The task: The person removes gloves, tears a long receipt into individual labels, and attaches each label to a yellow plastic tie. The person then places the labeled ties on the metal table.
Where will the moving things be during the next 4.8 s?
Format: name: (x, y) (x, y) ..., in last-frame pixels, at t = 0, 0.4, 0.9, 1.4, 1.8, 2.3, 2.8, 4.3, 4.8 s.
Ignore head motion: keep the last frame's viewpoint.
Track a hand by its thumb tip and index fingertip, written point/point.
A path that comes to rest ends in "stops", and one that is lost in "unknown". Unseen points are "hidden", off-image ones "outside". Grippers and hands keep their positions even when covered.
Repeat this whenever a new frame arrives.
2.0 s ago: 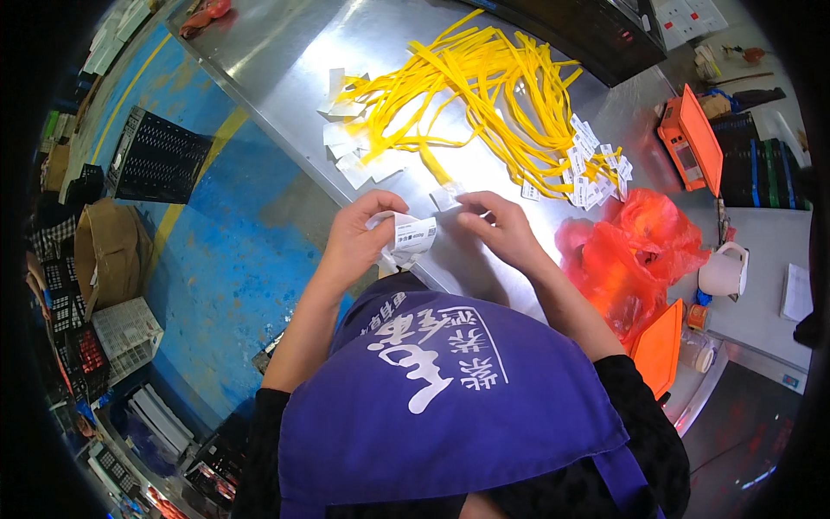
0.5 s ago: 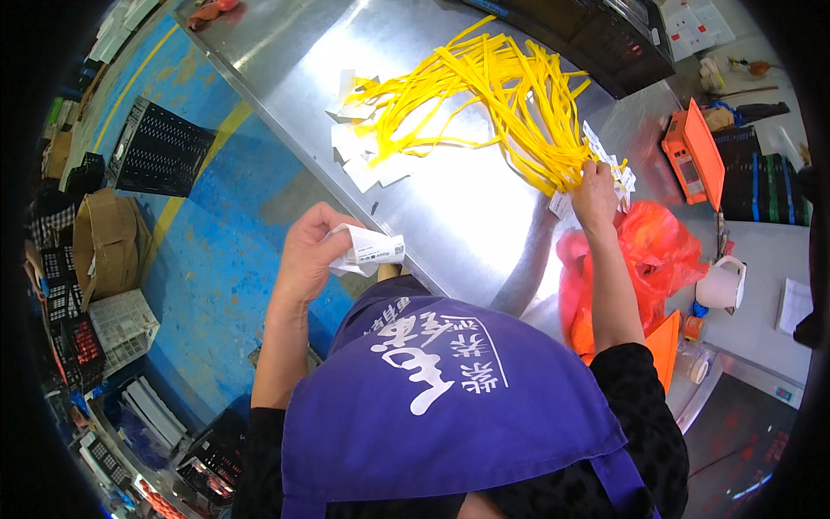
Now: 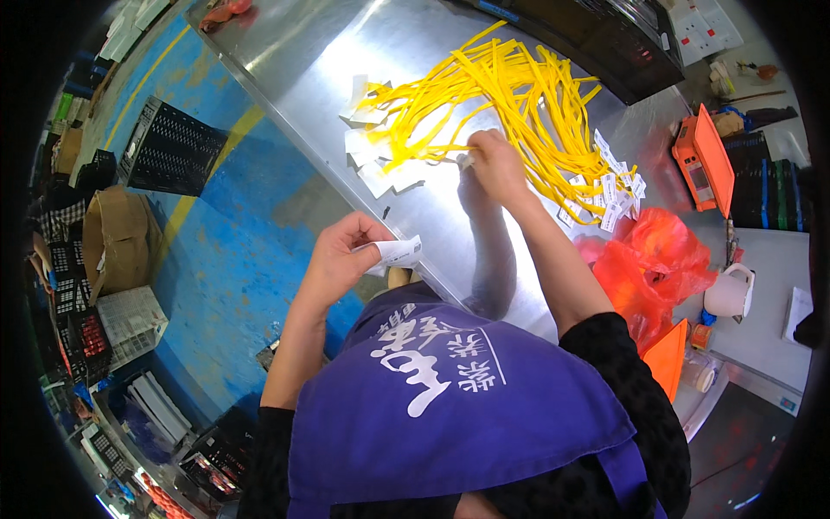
long white label strip: (394, 253) (420, 259) (431, 262) (410, 249) (411, 252) (469, 293) (464, 292) (439, 266) (409, 279)
yellow tie with white tag: (464, 148) (516, 190) (523, 201) (523, 201) (523, 201) (523, 201) (515, 206) (485, 200) (485, 200)
white printed label: hidden (432, 256) (448, 257) (506, 259) (499, 260) (498, 266) (517, 271) (515, 250) (516, 282)
left hand: (387, 248)/(384, 241) (418, 246)/(423, 237) (437, 243)/(437, 241) (396, 229)/(390, 232) (399, 232)/(391, 237) (473, 283)/(462, 274) (477, 271)/(469, 271) (460, 222)/(443, 228) (415, 238)/(412, 247)
right hand: (475, 152)/(474, 144) (512, 200)/(508, 199) (468, 255)/(467, 251) (521, 252)/(518, 248) (515, 250)/(516, 248) (514, 258)/(514, 252) (525, 286)/(529, 282) (531, 248)/(531, 240) (526, 269)/(523, 262)

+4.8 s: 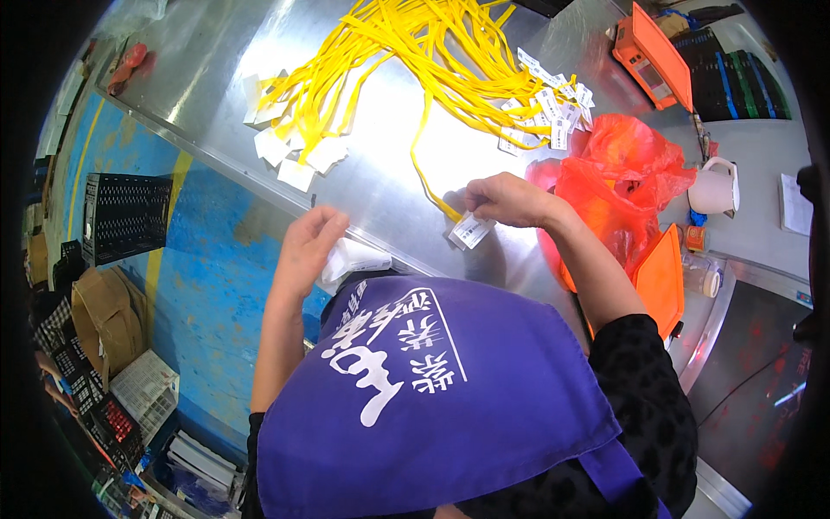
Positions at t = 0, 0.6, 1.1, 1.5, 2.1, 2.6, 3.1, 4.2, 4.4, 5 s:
long white label strip: (353, 261) (351, 263) (319, 254) (320, 239) (364, 237) (324, 222) (378, 228) (354, 241) (319, 238) (107, 310)
yellow tie with white tag: (415, 156) (414, 159) (479, 145) (460, 141) hidden hidden hidden hidden hidden hidden
yellow tie with white tag: (359, 87) (359, 87) (359, 87) (357, 89) (441, 133) (426, 132) (419, 129) (424, 133) (456, 138) (473, 144)
white printed label: (472, 230) (465, 234) (531, 167) hidden hidden hidden hidden hidden hidden hidden
white printed label: hidden hidden hidden hidden (372, 233) (328, 215) (403, 193) (453, 196) (503, 175) (508, 175)
left hand: (344, 217)/(347, 227) (339, 220)/(344, 232) (306, 243)/(306, 228) (301, 238)/(299, 230) (354, 218)/(363, 213) (308, 202)/(308, 197) (355, 212)/(356, 207) (336, 220)/(338, 217) (298, 224)/(299, 221) (61, 366)/(56, 361)
right hand: (478, 213)/(474, 206) (471, 216)/(466, 208) (537, 149)/(539, 124) (358, 138)/(352, 129) (459, 149)/(454, 149) (489, 160)/(481, 149) (422, 189)/(423, 183) (469, 194)/(476, 189) (517, 164)/(526, 158) (410, 151)/(414, 139)

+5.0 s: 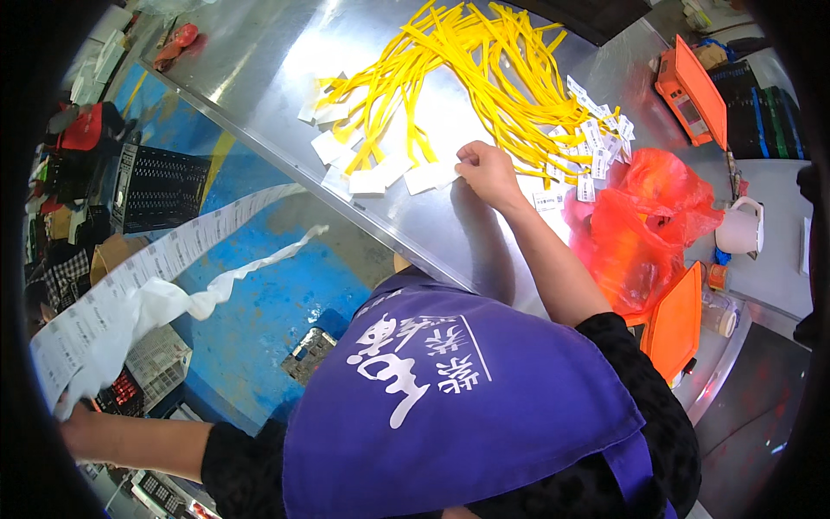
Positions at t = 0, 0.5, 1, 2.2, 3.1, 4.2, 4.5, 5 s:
long white label strip: (136, 279) (343, 242) (418, 222) (407, 253) (406, 254) (398, 248) (401, 251) (344, 221)
yellow tie with white tag: (416, 119) (461, 129) (445, 140) stops
white printed label: hidden hidden (431, 215) (499, 193) (492, 198) (492, 201) (496, 210) (502, 188)
left hand: (77, 326)/(72, 320) (330, 234)/(333, 221) (408, 207)/(406, 208) (392, 226)/(387, 230) (391, 228)/(383, 230) (395, 218)/(385, 223) (394, 221)/(388, 223) (324, 206)/(318, 196)
right hand: (459, 165)/(463, 154) (510, 183)/(514, 178) (446, 216)/(443, 206) (515, 183)/(512, 183) (504, 180)/(500, 181) (501, 189)/(503, 191) (504, 198)/(504, 201) (520, 179)/(521, 180)

